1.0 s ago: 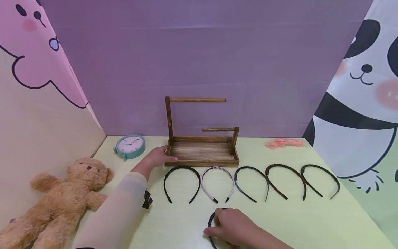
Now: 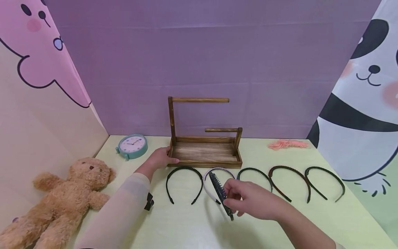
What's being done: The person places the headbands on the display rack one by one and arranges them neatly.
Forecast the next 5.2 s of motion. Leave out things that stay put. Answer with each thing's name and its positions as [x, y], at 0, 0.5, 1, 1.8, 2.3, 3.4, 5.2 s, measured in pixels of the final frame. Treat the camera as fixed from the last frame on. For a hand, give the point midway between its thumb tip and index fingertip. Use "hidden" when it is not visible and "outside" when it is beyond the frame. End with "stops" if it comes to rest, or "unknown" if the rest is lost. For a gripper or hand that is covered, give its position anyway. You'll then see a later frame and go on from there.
dark gray toothed headband: [218, 187] [202, 143] [204, 128] [226, 129] [235, 132] stops
black toothed headband: [326, 171] [326, 171] [326, 171] [326, 171] [326, 171] [326, 171] [310, 168]
right hand: [231, 198] [219, 165] [217, 147] [234, 143] [241, 144] [274, 145] [311, 166]

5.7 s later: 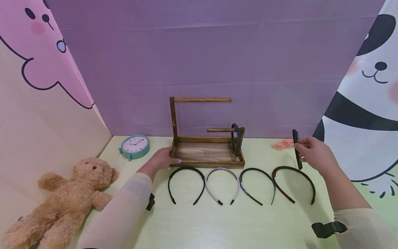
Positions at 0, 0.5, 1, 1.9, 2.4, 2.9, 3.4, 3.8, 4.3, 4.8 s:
black toothed headband: [296, 144] [268, 116] [235, 112] [213, 126] [223, 132] [224, 133] stops
dark red headband: [295, 169] [295, 169] [295, 169] [295, 169] [295, 169] [295, 169] [295, 169] [295, 169] [277, 183] [279, 184]
right hand: [299, 144] [278, 130] [250, 129] [223, 139] [232, 140] [233, 141] [234, 149] [248, 156] [276, 168] [280, 177]

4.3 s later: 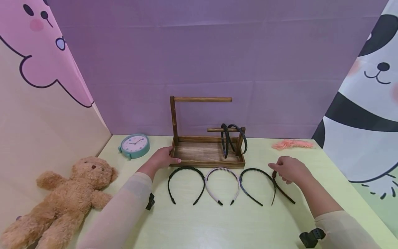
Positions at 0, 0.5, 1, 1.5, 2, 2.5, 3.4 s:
dark red headband: [278, 184] [280, 185] [286, 182] [283, 165] [269, 141] [263, 116] hidden
right hand: [277, 168] [281, 177] [283, 171] [283, 159] [278, 148] [272, 130] unknown

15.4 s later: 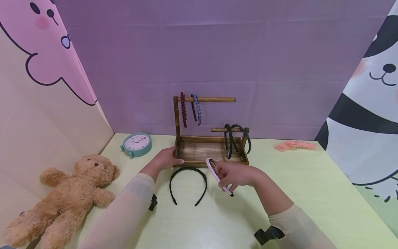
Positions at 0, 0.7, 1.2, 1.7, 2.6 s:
pale pink headband: [215, 173] [218, 134] [241, 99] [252, 92] hidden
right hand: [224, 178] [229, 153] [248, 126] [256, 111] unknown

